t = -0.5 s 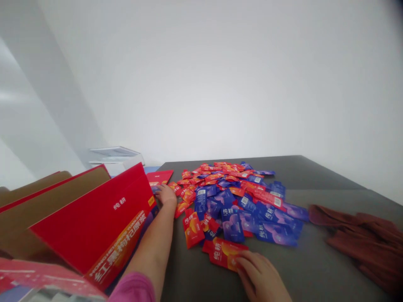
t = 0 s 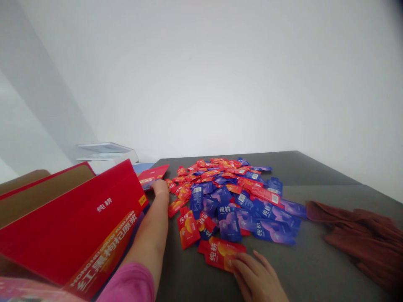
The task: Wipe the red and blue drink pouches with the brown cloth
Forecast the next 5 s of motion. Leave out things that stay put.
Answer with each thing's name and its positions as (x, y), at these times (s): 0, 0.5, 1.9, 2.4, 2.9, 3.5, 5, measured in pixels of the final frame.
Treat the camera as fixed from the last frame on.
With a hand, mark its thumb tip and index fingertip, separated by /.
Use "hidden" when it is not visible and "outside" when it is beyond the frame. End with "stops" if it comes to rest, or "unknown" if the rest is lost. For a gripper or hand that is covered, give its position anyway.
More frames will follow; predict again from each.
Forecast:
red cardboard box: (153, 174) (166, 135) (250, 298) outside outside (92, 247) (118, 208)
left hand: (168, 183)/(163, 181) (162, 144)/(158, 141) outside/(165, 273) outside unknown

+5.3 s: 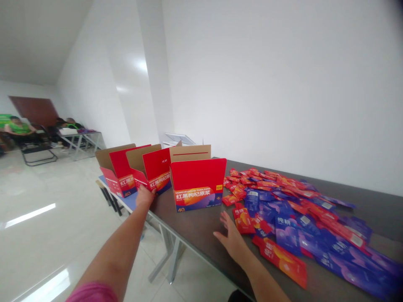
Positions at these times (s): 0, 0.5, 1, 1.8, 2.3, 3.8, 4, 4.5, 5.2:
red cardboard box: (197, 180) (198, 180) (177, 189) (173, 172) (177, 174) stops
red cardboard box: (151, 170) (146, 160) stops
red drink pouch: (283, 262) (283, 262) (283, 262) (283, 262) (272, 251) (291, 270) (314, 272) outside (232, 216)
left hand: (153, 184)/(147, 181) (182, 183)/(174, 171) (176, 202)/(177, 201) (190, 181)/(180, 173) (234, 237)/(241, 226) (287, 256)/(302, 271) (316, 286)/outside (324, 301)/outside (221, 207)/(222, 205)
right hand: (217, 232)/(223, 212) (218, 231)/(224, 212) (217, 231)/(223, 212) (218, 232)/(222, 211) (282, 259)/(273, 250) unknown

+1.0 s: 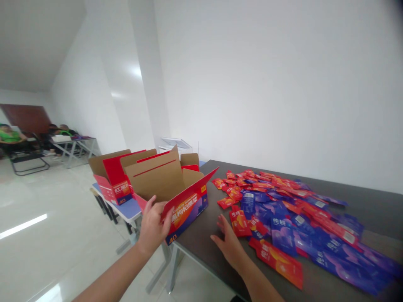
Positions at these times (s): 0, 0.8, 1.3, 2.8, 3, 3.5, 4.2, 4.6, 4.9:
red cardboard box: (171, 195) (168, 177) (172, 179) stops
brown cloth: outside outside outside hidden (357, 284) (367, 281) outside outside outside
red drink pouch: (280, 263) (280, 263) (269, 252) (287, 271) (308, 272) outside (227, 219) (207, 220) (204, 221)
left hand: (171, 208)/(172, 207) (185, 185)/(175, 178) (230, 241)/(237, 229) (282, 257)/(298, 271) (311, 286)/outside (317, 301)/outside (217, 211)/(218, 209) (200, 213)/(197, 207) (234, 218)/(225, 208)
right hand: (214, 236)/(219, 215) (215, 236)/(218, 215) (278, 261)/(269, 252) unknown

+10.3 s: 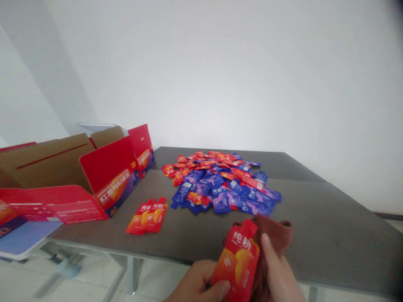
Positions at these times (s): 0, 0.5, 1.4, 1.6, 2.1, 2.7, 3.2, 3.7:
brown cloth: (268, 245) (238, 255) (258, 248) (260, 244) (259, 246) (256, 248) (257, 249) (244, 262)
red drink pouch: (237, 263) (215, 275) (168, 213) (163, 220) stops
red drink pouch: hidden hidden (199, 200) (199, 200) (225, 189) (220, 193) (214, 197) (232, 222)
blue drink pouch: (181, 193) (181, 193) (181, 193) (184, 190) (203, 193) hidden hidden (198, 196)
left hand: (233, 285)/outside (227, 290)/(237, 282) (175, 213)/(173, 199) (203, 205)/(191, 191) (229, 195)/(221, 179) (223, 193)/(226, 188) (206, 185)/(212, 191) (222, 209)/(224, 215)
right hand: (267, 237)/(254, 234) (234, 245)/(233, 236) (272, 230)/(272, 232) (276, 227)/(274, 230) (277, 233)/(276, 233) (275, 232)/(273, 231) (280, 229)/(277, 230) (227, 251)/(227, 252)

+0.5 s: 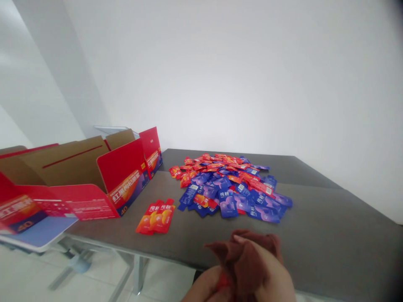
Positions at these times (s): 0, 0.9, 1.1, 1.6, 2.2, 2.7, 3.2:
brown cloth: (247, 260) (267, 254) (269, 251) (268, 253) (265, 254) (266, 256) (253, 268)
red drink pouch: (225, 279) (177, 213) (172, 221) stops
red drink pouch: hidden (206, 202) (206, 202) (232, 191) (228, 195) (222, 200) (241, 226)
blue drink pouch: (189, 195) (189, 195) (193, 192) (210, 195) hidden hidden (206, 198)
left hand: (237, 295)/(247, 288) (183, 214)/(180, 200) (210, 208)/(198, 193) (237, 198)/(228, 182) (230, 195)/(233, 191) (213, 187)/(219, 194) (230, 212)/(232, 218)
right hand: (243, 249)/(241, 241) (282, 236)/(282, 238) (286, 234)/(284, 236) (287, 239)/(287, 240) (286, 238)/(283, 237) (292, 236)/(288, 236) (235, 255)/(235, 256)

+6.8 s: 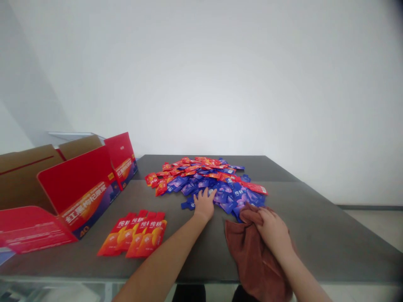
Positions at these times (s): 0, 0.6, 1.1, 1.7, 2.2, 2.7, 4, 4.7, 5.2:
brown cloth: (255, 253) (256, 253) (257, 254) (255, 254) (257, 253) (237, 246) (220, 270) (241, 252) (243, 250)
red drink pouch: hidden (227, 177) (227, 177) (226, 180) (218, 192) (217, 253) hidden (158, 245) (167, 230)
left hand: (211, 201)/(216, 189) (238, 220)/(242, 214) (229, 203)/(231, 199) (238, 199)/(236, 197) (205, 192)/(210, 194) (209, 243)/(215, 242) unknown
right hand: (259, 218)/(255, 212) (261, 218)/(259, 212) (261, 219)/(258, 212) (260, 218)/(258, 213) (272, 214)/(270, 211) (229, 239)/(225, 227) (216, 288)/(211, 269) (240, 239)/(240, 235) (244, 237)/(245, 234)

